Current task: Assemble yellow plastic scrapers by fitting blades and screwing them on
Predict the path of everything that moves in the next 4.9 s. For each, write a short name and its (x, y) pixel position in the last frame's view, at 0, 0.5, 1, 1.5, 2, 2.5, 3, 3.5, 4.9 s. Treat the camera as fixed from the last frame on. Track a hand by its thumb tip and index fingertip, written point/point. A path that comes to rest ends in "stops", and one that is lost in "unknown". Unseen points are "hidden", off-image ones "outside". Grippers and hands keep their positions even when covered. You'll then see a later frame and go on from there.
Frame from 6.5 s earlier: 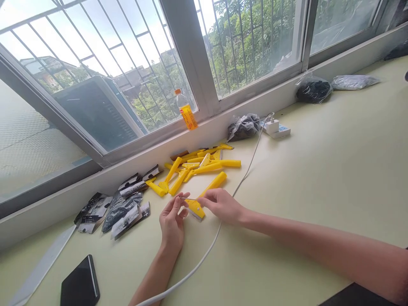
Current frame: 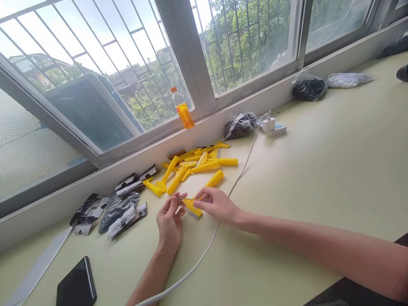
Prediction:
right hand: (195, 202)/(200, 205) (196, 199)/(197, 204) (194, 199)/(195, 203) (196, 198)/(200, 202) (195, 202)/(199, 207) (196, 199)/(199, 204) (196, 198)/(203, 206) (196, 199)/(197, 201) (194, 204)/(198, 214)

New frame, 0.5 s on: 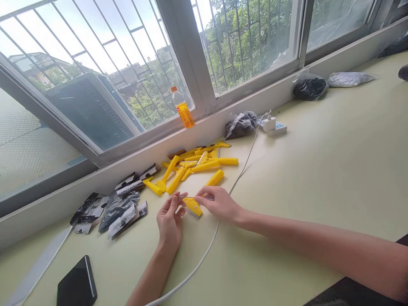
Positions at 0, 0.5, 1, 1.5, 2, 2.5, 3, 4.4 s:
right hand: (196, 198)/(197, 204) (194, 198)/(195, 202) (196, 197)/(200, 201) (195, 201)/(199, 207) (196, 198)/(199, 204) (196, 197)/(203, 205) (196, 199)/(197, 201) (194, 204)/(198, 213)

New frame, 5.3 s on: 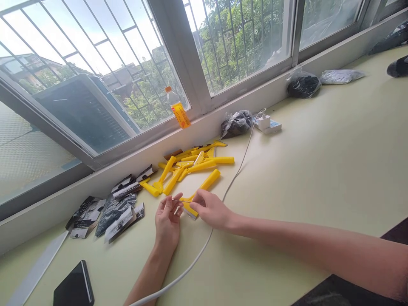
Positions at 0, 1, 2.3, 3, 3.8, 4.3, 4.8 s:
small thin screwdriver: (191, 202) (201, 190) (201, 192) (201, 192) (201, 193) (200, 191) (202, 186)
left hand: (173, 197)/(172, 198) (179, 200)/(179, 198) (181, 203)/(185, 200) (179, 201)/(180, 197) (177, 206)/(187, 201) (172, 199)/(170, 194) (174, 199)/(175, 197)
right hand: (191, 204)/(197, 206) (201, 196)/(202, 191) (202, 194)/(200, 189) (202, 194)/(200, 189) (202, 195)/(204, 194) (201, 193)/(205, 193) (201, 188)/(206, 187)

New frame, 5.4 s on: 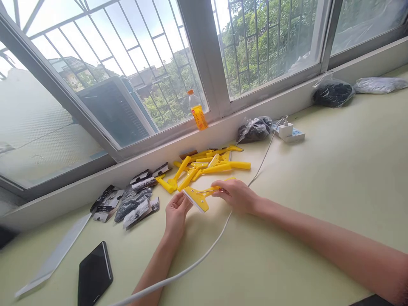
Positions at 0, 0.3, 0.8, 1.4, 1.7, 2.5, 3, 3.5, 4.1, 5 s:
yellow plastic scraper with blade: (208, 192) (207, 193) (217, 183) (212, 192) (211, 193) (211, 193) (213, 192) (213, 192) (221, 187) (215, 195)
small thin screwdriver: (215, 190) (220, 188) (229, 185) (231, 187) (231, 185) (232, 188) (233, 188) (234, 189) (235, 188) (225, 188)
left hand: (190, 195)/(188, 191) (191, 194)/(187, 190) (191, 198)/(191, 196) (188, 200)/(188, 198) (189, 202)/(191, 199) (192, 203)/(190, 201) (193, 202)/(190, 199) (191, 199)/(195, 193) (192, 200)/(185, 182) (200, 211)/(205, 202)
right hand: (214, 193)/(213, 190) (214, 193)/(212, 190) (222, 192)/(222, 183) (222, 193)/(222, 182) (224, 194)/(221, 182) (220, 195)/(219, 183) (222, 195)/(219, 184) (223, 194)/(218, 183) (225, 195)/(220, 185) (220, 196)/(219, 188)

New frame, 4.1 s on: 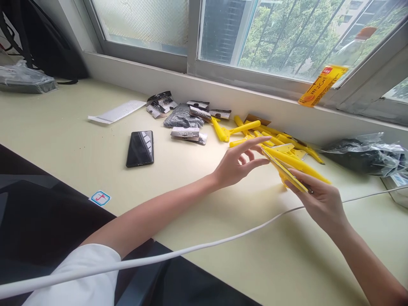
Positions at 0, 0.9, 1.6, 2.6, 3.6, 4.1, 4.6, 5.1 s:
yellow plastic scraper with blade: (287, 173) (279, 175) (267, 156) (267, 155) (268, 154) (268, 152) (268, 154) (269, 156)
small thin screwdriver: (307, 188) (294, 179) (265, 175) (262, 175) (270, 177) stops
left hand: (270, 162)/(271, 140) (256, 175)/(263, 173) (259, 164)/(247, 164) (256, 164)/(245, 161) (257, 163)/(245, 158) (261, 163)/(247, 156) (258, 163)/(246, 157) (257, 165)/(249, 158)
right hand: (286, 184)/(285, 171) (283, 181)/(279, 172) (271, 179)/(259, 180) (267, 179)/(265, 190) (270, 181)/(269, 179) (266, 178)/(271, 178) (271, 175)/(272, 184) (274, 173)/(274, 185)

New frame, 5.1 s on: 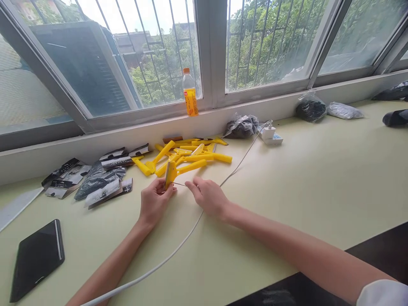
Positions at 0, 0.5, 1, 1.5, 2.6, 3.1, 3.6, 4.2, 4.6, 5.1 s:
yellow plastic scraper with blade: (182, 171) (181, 170) (181, 170) (181, 169) (180, 168) (179, 169) (173, 164) (176, 164) (178, 163) (179, 164)
left hand: (175, 185)/(172, 182) (174, 184)/(171, 181) (174, 184)/(171, 181) (174, 183)/(170, 182) (175, 184)/(170, 181) (175, 185)/(168, 186) (167, 180)/(162, 183) (168, 181)/(165, 183) stops
right hand: (187, 184)/(195, 192) (187, 187)/(195, 197) (183, 191)/(193, 200) (185, 191)/(192, 197) (190, 184)/(198, 192) (187, 188)/(195, 195) (185, 191)/(188, 194) (184, 187)/(184, 198) (182, 191)/(185, 194) (184, 184)/(185, 194)

